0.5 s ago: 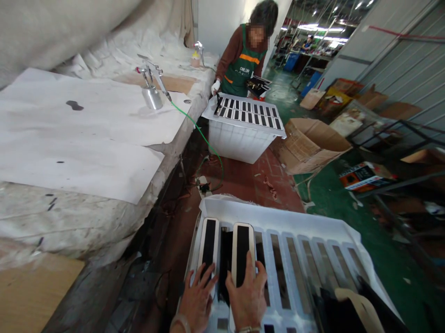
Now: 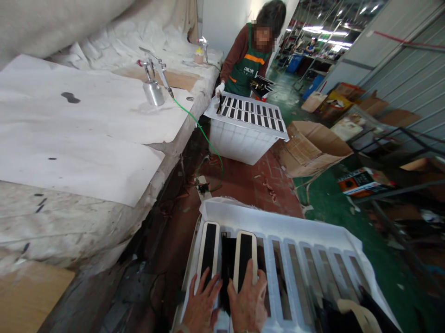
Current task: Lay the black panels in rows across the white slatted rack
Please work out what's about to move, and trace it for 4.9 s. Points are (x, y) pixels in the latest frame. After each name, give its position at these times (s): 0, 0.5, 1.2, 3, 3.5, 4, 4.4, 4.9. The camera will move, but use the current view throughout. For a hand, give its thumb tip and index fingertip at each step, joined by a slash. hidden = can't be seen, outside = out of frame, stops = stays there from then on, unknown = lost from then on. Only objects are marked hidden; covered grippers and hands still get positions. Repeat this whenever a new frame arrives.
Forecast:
black panel with cream rim: (245, 263) (236, 257) (226, 255) (226, 264) stops
black panel with cream rim: hidden hidden hidden outside outside outside (291, 301) (277, 289)
left hand: (217, 311)/(224, 279) (217, 300)/(225, 276) (210, 296)/(222, 271) unknown
right hand: (238, 276)/(252, 262) (229, 269)/(241, 255) (228, 268)/(235, 256) outside unknown

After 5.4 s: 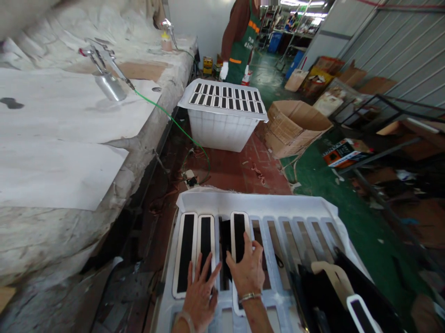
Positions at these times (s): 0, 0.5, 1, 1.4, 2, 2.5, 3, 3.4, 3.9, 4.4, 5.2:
black panel with cream rim: (241, 254) (229, 249) (223, 246) (225, 248) (225, 254) stops
black panel with cream rim: (363, 316) (363, 316) (363, 316) (363, 316) outside (336, 294) (260, 256) (246, 248) (242, 248) stops
left hand: (206, 288)/(219, 264) (217, 284)/(214, 259) (215, 282)/(217, 259) (223, 287)/(226, 265) (227, 291)/(228, 269) (219, 291)/(227, 268) stops
right hand: (234, 252)/(247, 236) (222, 248)/(233, 234) (220, 245)/(228, 233) (241, 267)/(252, 248) outside (332, 307)/(357, 297) (260, 265)/(275, 260) (245, 253)/(259, 247) (243, 251)/(254, 246) (244, 257)/(252, 243) (245, 271)/(245, 253)

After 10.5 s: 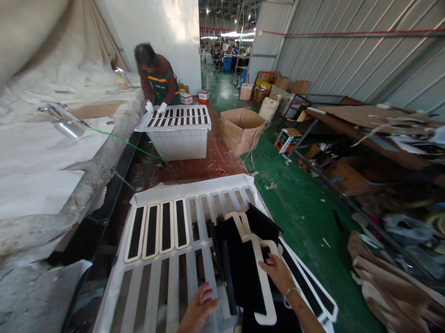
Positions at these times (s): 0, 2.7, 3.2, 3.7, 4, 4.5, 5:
black panel with cream rim: hidden (205, 250) (198, 229) (194, 212) (191, 209) (191, 211) (188, 215)
bunch of black and beige panels: (247, 268) (169, 284) stops
left hand: (214, 301)/(209, 284) (201, 261)/(205, 256) unknown
right hand: (265, 259)/(270, 254) (209, 264)/(215, 247) unknown

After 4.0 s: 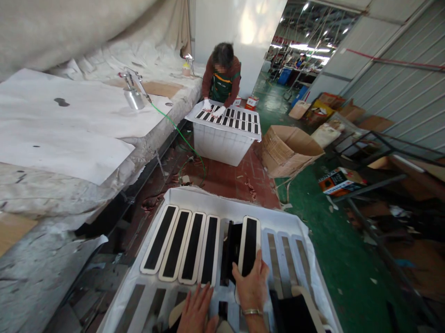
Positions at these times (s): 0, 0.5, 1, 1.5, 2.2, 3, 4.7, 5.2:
black panel with cream rim: (249, 255) (239, 252) (229, 250) stops
left hand: (212, 317)/(215, 290) (218, 309)/(218, 283) (223, 300)/(220, 278) (219, 305)/(224, 276) (219, 304)/(223, 277) (221, 304)/(225, 278) (219, 307)/(226, 280) (220, 309)/(228, 281)
right hand: (239, 260)/(261, 251) (231, 257)/(249, 246) (223, 259)/(237, 245) (224, 257)/(235, 244) (231, 256)/(239, 243) (237, 251)/(236, 243) unknown

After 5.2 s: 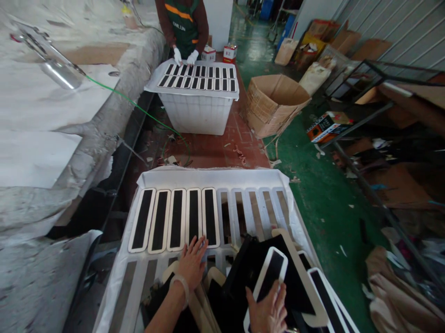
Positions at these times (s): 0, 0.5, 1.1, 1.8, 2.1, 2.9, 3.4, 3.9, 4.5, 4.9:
black panel with cream rim: (268, 285) (271, 253) (239, 217) (241, 214) (238, 213) (225, 214) stops
left hand: (201, 265)/(208, 241) (197, 265)/(206, 241) (196, 266)/(205, 240) (195, 266)/(205, 240) (195, 267)/(205, 240) (197, 262)/(205, 240) (217, 252)/(225, 233) (216, 248)/(223, 232) (211, 243)/(219, 230) (208, 245)/(219, 232)
right hand: (254, 284)/(281, 281) (258, 265)/(280, 250) (235, 223)/(242, 208) (242, 226)/(245, 207) (237, 219)/(239, 201) (223, 219)/(229, 207) (225, 215)/(231, 205) stops

